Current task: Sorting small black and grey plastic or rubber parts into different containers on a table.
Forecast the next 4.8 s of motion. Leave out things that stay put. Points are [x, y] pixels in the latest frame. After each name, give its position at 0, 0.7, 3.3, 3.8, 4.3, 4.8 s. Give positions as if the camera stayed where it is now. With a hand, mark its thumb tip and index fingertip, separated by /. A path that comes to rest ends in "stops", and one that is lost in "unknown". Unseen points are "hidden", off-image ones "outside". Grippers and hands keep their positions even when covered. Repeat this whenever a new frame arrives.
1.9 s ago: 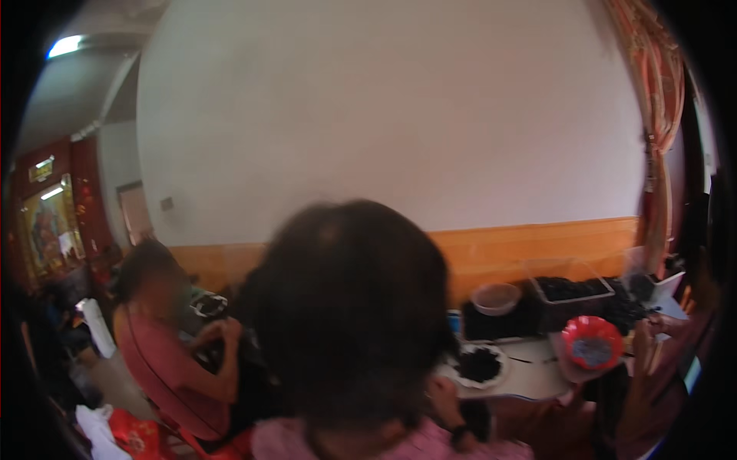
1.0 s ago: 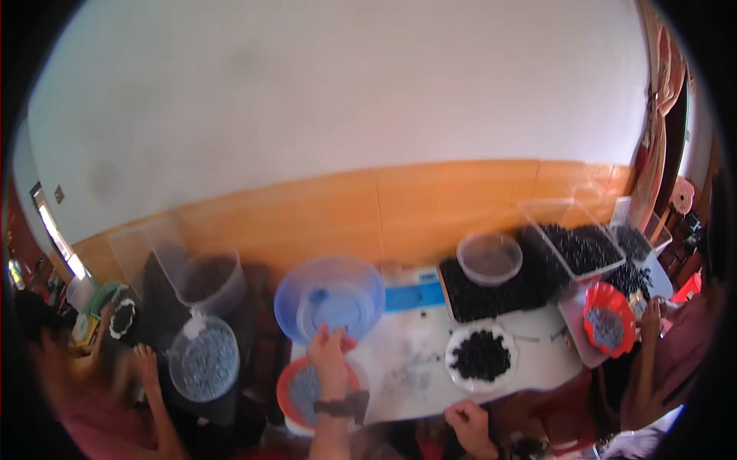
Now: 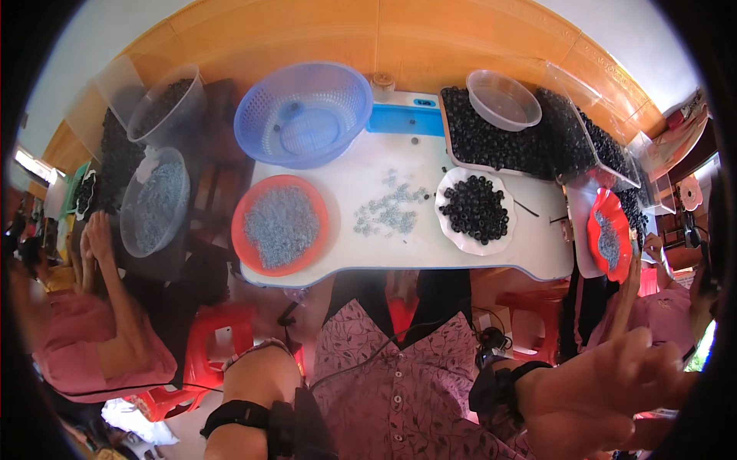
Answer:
left hand: [133, 372]/[143, 335] [92, 420]/[110, 417] outside [358, 272]/[372, 263] [384, 273]/[397, 269] [402, 269]/[406, 261]

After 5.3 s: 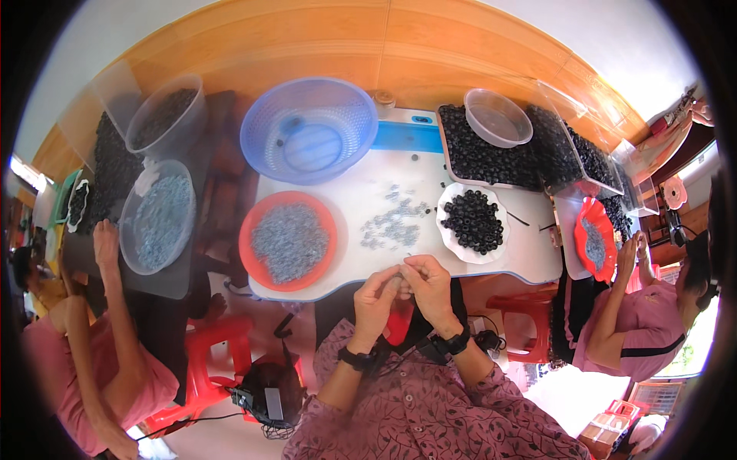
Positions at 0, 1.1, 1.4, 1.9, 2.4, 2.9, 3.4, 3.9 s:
small black ring part: [402, 268] [379, 282] [384, 284] [391, 284] [376, 301] [392, 285] [397, 286] [399, 286]
left hand: [399, 283]/[401, 268] [371, 284]/[380, 271] [376, 286]/[384, 272] [377, 285]/[388, 273] [369, 304]/[376, 290] [382, 290]/[389, 275] [389, 290]/[394, 276] [392, 290]/[395, 278]
right hand: [404, 267]/[406, 262] [406, 274]/[405, 270] [408, 283]/[406, 273] [409, 283]/[407, 274] stops

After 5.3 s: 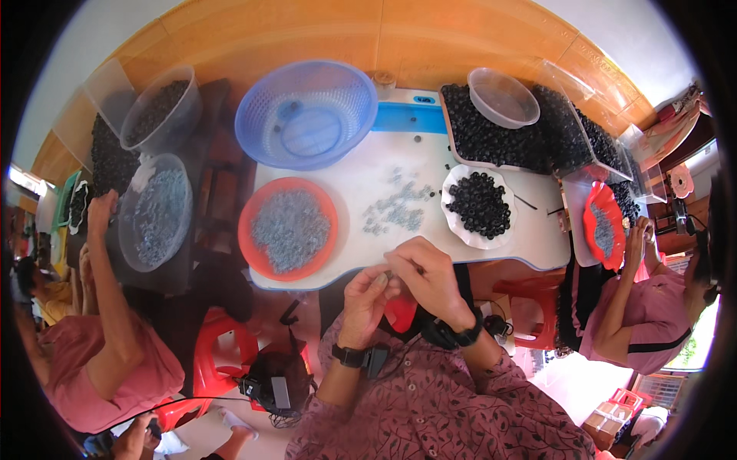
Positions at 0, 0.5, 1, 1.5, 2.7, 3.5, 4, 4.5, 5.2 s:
right hand: [402, 257]/[395, 251] [635, 394]/outside [629, 346]/[539, 382] [628, 372]/[588, 393] [590, 352]/[560, 341] [599, 389]/[588, 385] [516, 248]/[505, 245] [425, 247]/[425, 242] [424, 239]/[422, 232]

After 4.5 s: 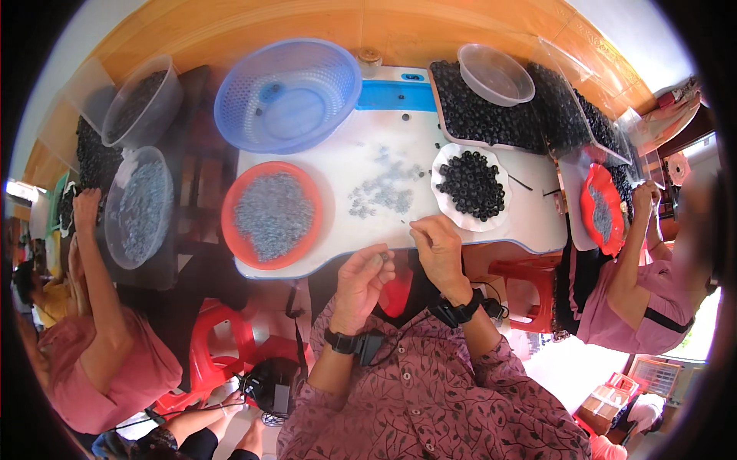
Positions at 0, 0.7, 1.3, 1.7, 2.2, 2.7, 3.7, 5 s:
small black ring part: [385, 256] [388, 256] [388, 256] [386, 258] [390, 257] [387, 257] [392, 258] [408, 257]
left hand: [377, 260]/[383, 246] [379, 260]/[386, 246] [379, 259]/[387, 246] [379, 260]/[385, 247] [383, 260]/[389, 248] [381, 260]/[387, 249] [383, 261]/[389, 248] [398, 256]/[408, 249]
right hand: [417, 231]/[417, 226] [416, 223]/[413, 215] [410, 222]/[413, 217] [421, 227]/[420, 221] [465, 208]/[463, 201] [455, 204]/[451, 191] [444, 202]/[447, 198] [413, 254]/[407, 247]

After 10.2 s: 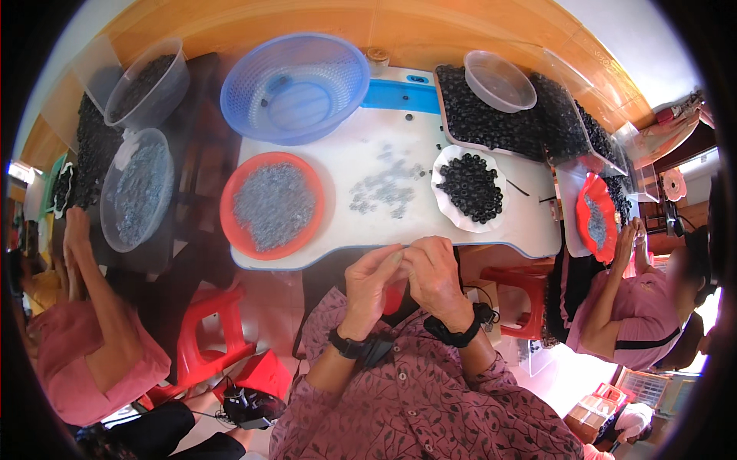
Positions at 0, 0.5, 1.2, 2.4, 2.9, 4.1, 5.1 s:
small black ring part: hidden hidden [382, 255] hidden hidden [338, 105] [338, 105]
small black ring part: hidden hidden [383, 255] hidden hidden [338, 105] [338, 105]
small black ring part: hidden hidden hidden hidden [468, 220] [418, 235] [404, 250]
left hand: [395, 256]/[400, 246] [394, 257]/[400, 247] [375, 253]/[386, 242] [347, 205]/[354, 201] [282, 113]/[292, 110] [410, 240]/[413, 228] [395, 246]/[405, 242]
right hand: [408, 263]/[408, 255] [406, 267]/[406, 256] [416, 257]/[414, 249] [413, 252]/[411, 246] [467, 227]/[468, 221] [419, 242]/[423, 230] [412, 253]/[414, 244]

